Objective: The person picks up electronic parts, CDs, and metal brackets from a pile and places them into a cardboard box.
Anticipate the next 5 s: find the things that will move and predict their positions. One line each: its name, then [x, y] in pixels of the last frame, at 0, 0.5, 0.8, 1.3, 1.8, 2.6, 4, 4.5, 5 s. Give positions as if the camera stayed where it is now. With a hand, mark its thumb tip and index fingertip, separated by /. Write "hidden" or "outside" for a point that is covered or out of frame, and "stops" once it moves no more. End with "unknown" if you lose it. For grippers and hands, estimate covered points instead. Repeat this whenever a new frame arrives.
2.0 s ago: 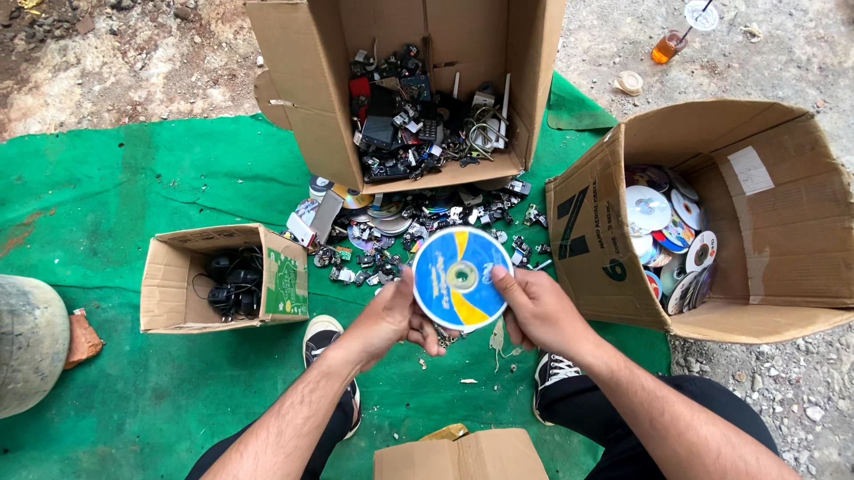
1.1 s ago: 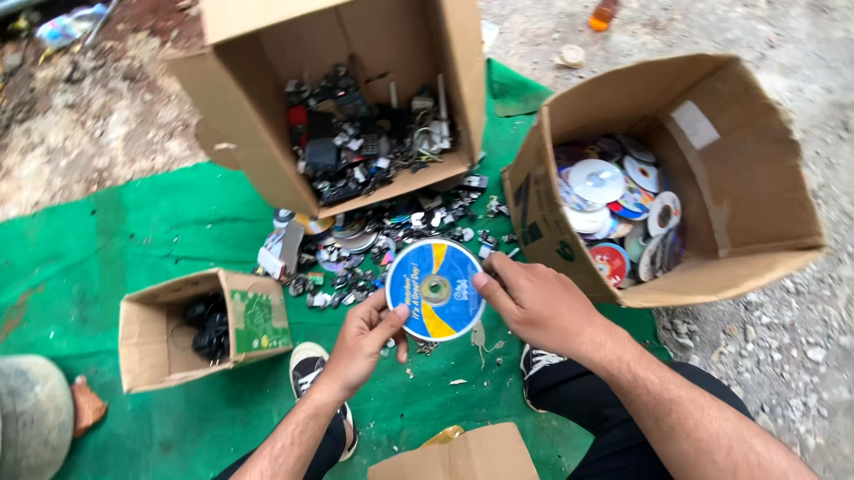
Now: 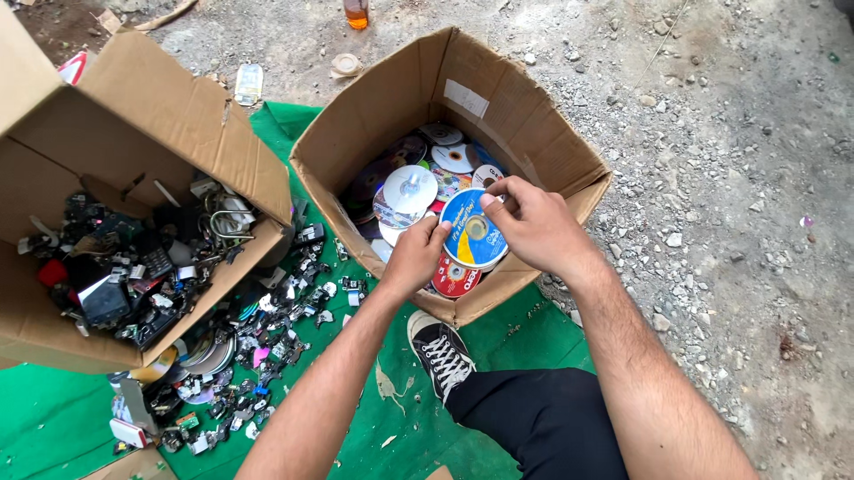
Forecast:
blue and yellow CD: [476, 228] [462, 261] stops
left hand: [451, 224]/[454, 238] [368, 285]/[371, 265] outside/[185, 453] outside outside outside outside outside outside
right hand: [487, 201]/[485, 198] [480, 217]/[477, 205] [415, 258]/[425, 259] [310, 351]/[332, 348] [265, 399]/[283, 381] [244, 310]/[269, 285] outside outside outside

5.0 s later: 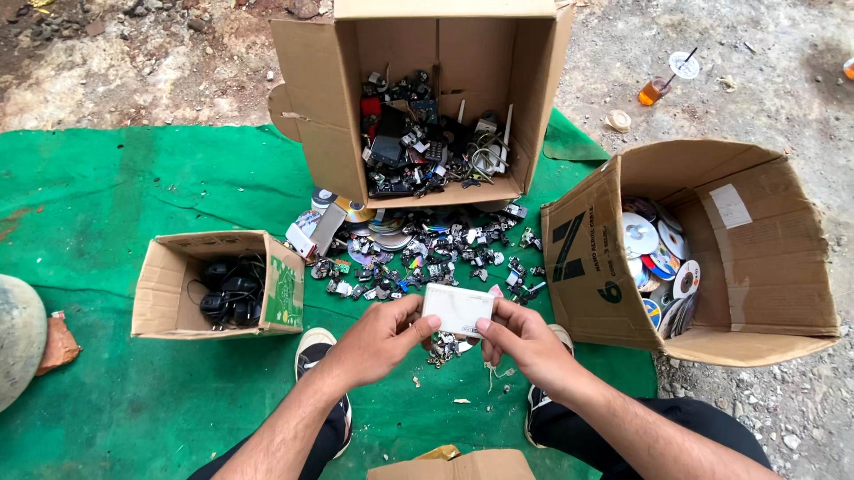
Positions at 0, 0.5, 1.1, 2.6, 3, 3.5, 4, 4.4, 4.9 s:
white plastic electronic device: [458, 309] [488, 240] [480, 145] stops
short bent gray cable: hidden hidden hidden hidden hidden [363, 278] [422, 332] [439, 320] [444, 312]
left hand: [437, 320]/[439, 327] [411, 316]/[411, 298] [406, 310]/[403, 302] [383, 422]/[365, 382] [369, 419]/[354, 386] [375, 389]/[356, 341] [416, 351]/[420, 311] [433, 336]/[432, 336] [440, 324]/[421, 344]
right hand: [479, 323]/[465, 318] [496, 238]/[492, 244] [471, 224]/[465, 230] [371, 288]/[379, 298] [332, 246]/[338, 255] [386, 275]/[394, 292] [457, 349]/[469, 381] [487, 307]/[486, 341] [484, 318]/[474, 330]

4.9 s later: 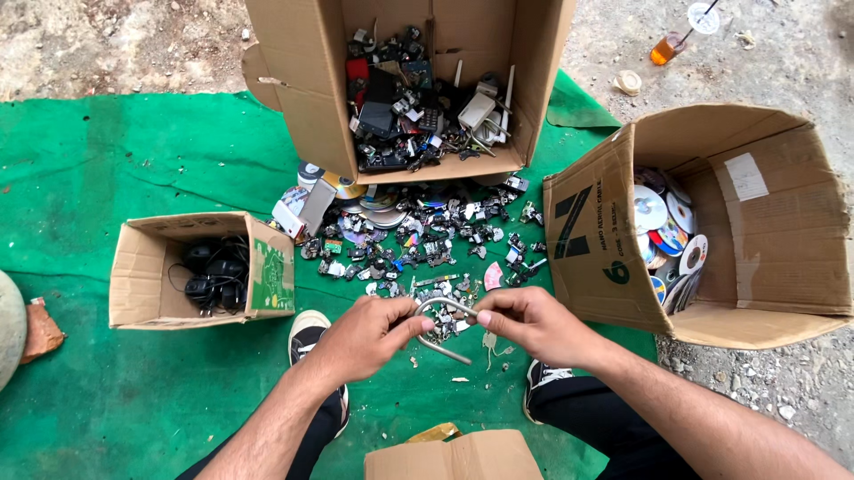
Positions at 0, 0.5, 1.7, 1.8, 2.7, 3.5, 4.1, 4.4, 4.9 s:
short bent gray cable: [435, 307] [480, 220] hidden hidden hidden hidden hidden hidden hidden
gray phone back cover: [316, 205] [316, 205] [316, 205] [312, 207] [307, 227] [418, 302] [462, 295] [437, 260] [417, 279]
left hand: [430, 321]/[410, 342] [413, 326]/[394, 312] [363, 376]/[343, 371] [347, 368]/[332, 378] [375, 375]/[347, 383] [342, 329]/[363, 260] [431, 319]/[413, 316] [432, 309]/[442, 289] [404, 320]/[405, 303]
right hand: [478, 313]/[468, 326] [511, 233]/[500, 238] [334, 237]/[328, 222] [315, 236]/[301, 212] [333, 234]/[313, 223] [410, 270]/[406, 236] [504, 283]/[453, 302] [484, 287]/[470, 314] [488, 308]/[486, 285]

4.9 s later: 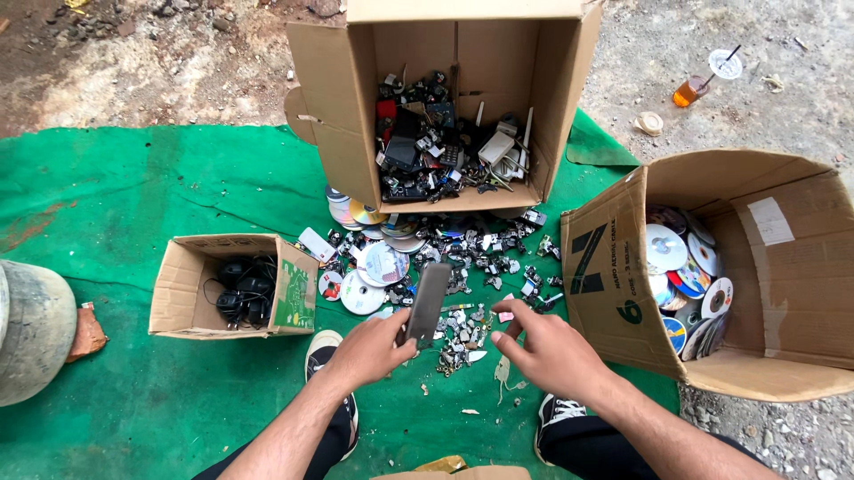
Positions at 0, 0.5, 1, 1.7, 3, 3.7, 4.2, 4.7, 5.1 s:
gray phone back cover: [427, 304] [417, 294] [421, 106] [414, 108] stops
small metal bracket: hidden hidden hidden hidden hidden hidden hidden [431, 333] [419, 348]
left hand: [414, 343]/[416, 326] [412, 313]/[410, 323] [420, 147]/[398, 144] [407, 437]/[390, 413] [365, 387]/[353, 370] [357, 386]/[351, 374] [367, 384]/[360, 371] [375, 382]/[364, 365] [395, 367]/[390, 334]
right hand: [492, 335]/[492, 313] [495, 352]/[496, 326] [496, 358]/[498, 330] [501, 368]/[507, 338] [499, 403]/[506, 394] [441, 334]/[433, 324] [442, 339]/[435, 326] [430, 336]/[433, 337] [429, 355]/[425, 353]

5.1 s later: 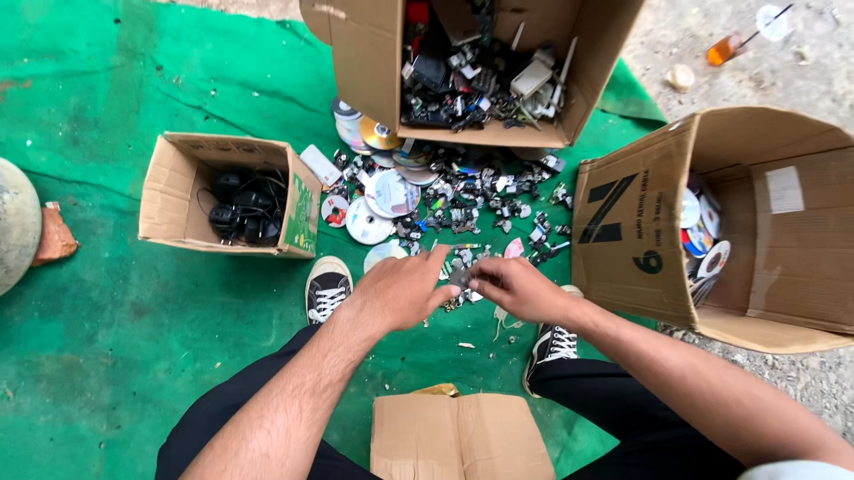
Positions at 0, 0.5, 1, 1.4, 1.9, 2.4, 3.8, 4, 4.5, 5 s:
small metal bracket: [460, 277] [503, 303] [452, 288] [471, 226] [495, 176] hidden hidden hidden hidden hidden
small black electronic part: hidden hidden hidden hidden hidden hidden [409, 282] [409, 282] [409, 280] [447, 286]
left hand: [452, 291]/[441, 259] [502, 301]/[479, 323] [447, 300]/[434, 319] [467, 230]/[470, 238] [507, 174]/[503, 180] [448, 369]/[436, 345] [392, 328]/[380, 308] [393, 329]/[382, 311] [392, 332]/[382, 320] [417, 319]/[410, 291]
right hand: [472, 284]/[466, 283] [547, 296]/[540, 264] [553, 324]/[555, 315] [553, 322]/[555, 304] [550, 319]/[553, 301] [563, 313]/[564, 303] [425, 289]/[423, 272] [412, 286]/[404, 267] [410, 293]/[416, 277] [440, 301]/[438, 273]

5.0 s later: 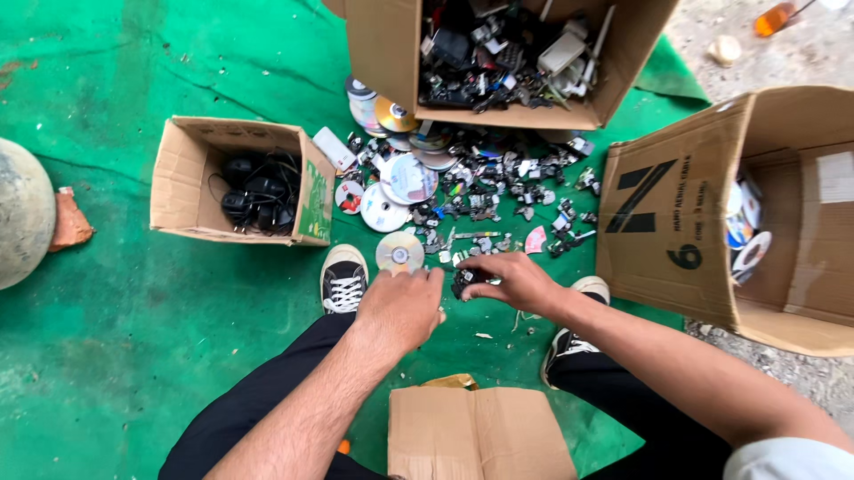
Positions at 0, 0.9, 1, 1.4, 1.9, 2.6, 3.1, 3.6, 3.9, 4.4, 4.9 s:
small black electronic part: [468, 280] [560, 301] [563, 297] [563, 285] [483, 276] [510, 182] hidden hidden hidden hidden hidden
left hand: [437, 316]/[429, 286] [568, 308]/[558, 308] [579, 310]/[569, 301] [571, 295]/[567, 288] [493, 286]/[487, 282] [519, 179]/[517, 193] [516, 169]/[513, 170] [507, 353]/[488, 337] [454, 329]/[439, 317] [448, 354]/[437, 334] [451, 370]/[434, 353]
right hand: [461, 296]/[459, 266] [593, 291]/[580, 339] [590, 287]/[583, 333] [596, 272]/[593, 314] [607, 269]/[601, 287] [587, 276]/[589, 278] [588, 282]/[592, 281] [587, 293]/[592, 291] [581, 294]/[588, 294] [537, 326]/[540, 324] [464, 245]/[461, 242]

